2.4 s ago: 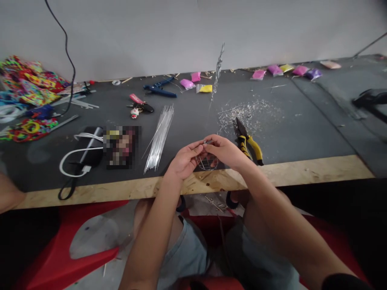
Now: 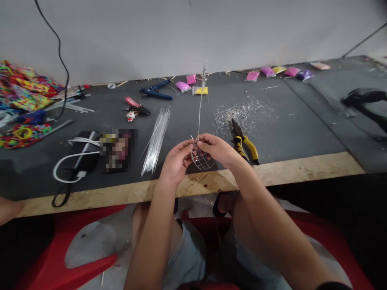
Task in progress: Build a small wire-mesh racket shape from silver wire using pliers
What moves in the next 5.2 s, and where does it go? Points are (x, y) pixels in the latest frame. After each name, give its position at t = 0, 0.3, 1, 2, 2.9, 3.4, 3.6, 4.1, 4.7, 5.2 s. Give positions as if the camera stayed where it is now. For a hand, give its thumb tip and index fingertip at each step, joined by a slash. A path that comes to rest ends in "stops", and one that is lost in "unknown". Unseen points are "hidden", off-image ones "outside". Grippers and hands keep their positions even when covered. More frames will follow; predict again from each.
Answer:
left hand: (194, 147)/(194, 143) (196, 150)/(195, 149) (194, 149)/(195, 147) (194, 150)/(194, 150) (199, 150)/(194, 138) (197, 150)/(200, 143) (197, 151)/(198, 148) (199, 153)/(200, 153) (193, 155)/(196, 152) (191, 152)/(194, 153)
right hand: (198, 144)/(196, 145) (198, 147)/(197, 151) (194, 147)/(196, 151) (195, 153)/(195, 152) (199, 145)/(200, 145) (200, 143)/(200, 143) (198, 143)/(198, 143) (197, 144)/(197, 147) (192, 148)/(189, 144) (195, 153)/(189, 144)

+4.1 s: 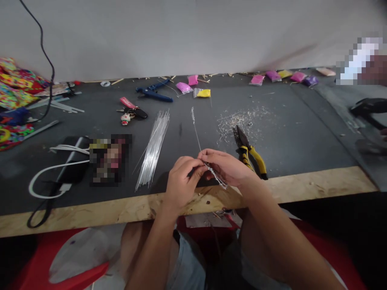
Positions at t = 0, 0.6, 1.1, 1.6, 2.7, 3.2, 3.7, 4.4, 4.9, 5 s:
silver wire-mesh racket: (204, 161) (197, 159) (197, 160) (199, 159) (195, 163) (196, 163) (193, 163) (193, 161) stops
left hand: (203, 168)/(205, 168) (197, 169)/(200, 165) (195, 166)/(198, 166) (199, 167)/(198, 166) (195, 167)/(196, 162) (195, 169)/(201, 158) (197, 170)/(202, 163) (196, 169)/(199, 164) (198, 168)/(203, 167) (200, 169)/(202, 168)
right hand: (202, 158)/(201, 161) (197, 162)/(193, 156) (200, 168)/(193, 158) (203, 164)/(198, 159) (197, 168)/(193, 162) (197, 168)/(198, 160) (197, 171)/(195, 165) stops

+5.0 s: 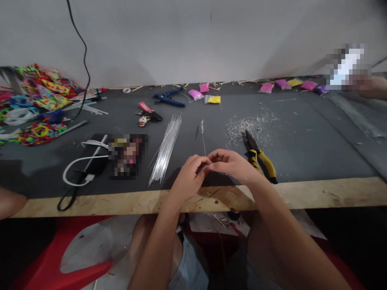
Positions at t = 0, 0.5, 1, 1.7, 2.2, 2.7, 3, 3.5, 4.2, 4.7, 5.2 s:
silver wire-mesh racket: (206, 157) (204, 159) (204, 156) (209, 155) (205, 160) (203, 162) (206, 154) (207, 153) (213, 151) (213, 153) (207, 155)
left hand: (210, 167)/(212, 166) (209, 170)/(210, 172) (205, 164)/(205, 159) (203, 161)/(207, 164) (205, 162)/(204, 165) (203, 161)/(201, 161) (206, 160)/(202, 159) (206, 162)/(210, 155) (207, 156)/(212, 154) (211, 156)/(209, 152) (205, 154)/(204, 152)
right hand: (209, 167)/(206, 162) (208, 170)/(204, 166) (207, 165)/(203, 159) (214, 159)/(212, 155) (213, 167)/(211, 165) (209, 169)/(208, 167) (210, 158)/(210, 157) (211, 158)/(209, 157) (215, 156)/(215, 150) (223, 154)/(220, 152) (213, 160)/(210, 157)

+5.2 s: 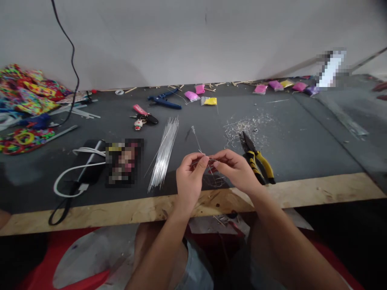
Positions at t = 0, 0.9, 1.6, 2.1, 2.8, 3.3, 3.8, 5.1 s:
left hand: (206, 159)/(205, 156) (204, 156)/(204, 156) (207, 159)/(207, 160) (208, 160)/(206, 154) (205, 159)/(208, 155) (206, 157)/(208, 154) (217, 165)/(215, 157) (215, 162)/(214, 155)
right hand: (214, 164)/(212, 161) (214, 159)/(212, 159) (216, 156)/(215, 156) (218, 153)/(218, 155) (217, 158)/(214, 161) (214, 160)/(213, 164) (216, 157)/(215, 161) (217, 156)/(216, 160)

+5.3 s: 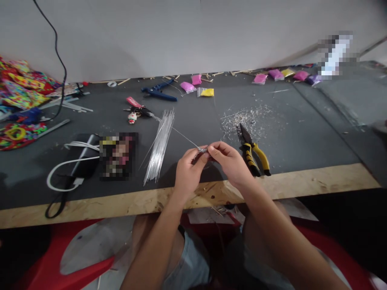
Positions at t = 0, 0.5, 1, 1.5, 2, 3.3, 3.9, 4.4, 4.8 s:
left hand: (208, 155)/(210, 149) (208, 156)/(208, 151) (210, 157)/(208, 153) (201, 154)/(196, 146) (201, 155)/(194, 146) (205, 158)/(203, 152) (206, 157)/(204, 151) (203, 157)/(204, 153) (202, 156)/(207, 154)
right hand: (210, 148)/(208, 151) (209, 153)/(204, 149) (208, 154)/(208, 151) (210, 151)/(211, 150) (209, 152)/(212, 149) (211, 149)/(211, 151) (211, 151)/(212, 153) (210, 151)/(209, 153) (206, 156)/(207, 149)

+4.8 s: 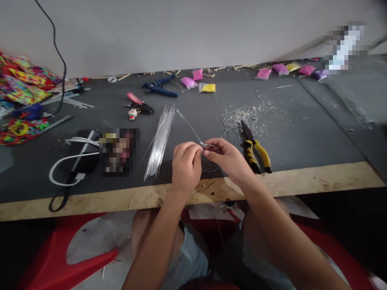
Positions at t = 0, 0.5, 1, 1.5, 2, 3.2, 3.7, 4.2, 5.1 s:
silver wire-mesh racket: (204, 146) (203, 147) (205, 146) (207, 146) (209, 148) (207, 152) (206, 155) (205, 155) (204, 160)
left hand: (201, 152)/(207, 150) (199, 151)/(203, 149) (204, 156)/(202, 149) (201, 154)/(203, 149) (201, 156)/(206, 151) (203, 153)/(205, 158) (205, 155)/(206, 161) (202, 156)/(204, 151) (202, 160)/(205, 156)
right hand: (206, 153)/(206, 145) (206, 152)/(204, 148) (209, 147)/(206, 145) (212, 144)/(210, 146) (213, 145)/(212, 147) (210, 148)/(208, 152) (209, 149)/(207, 153) (207, 151)/(206, 157) (205, 156)/(208, 164)

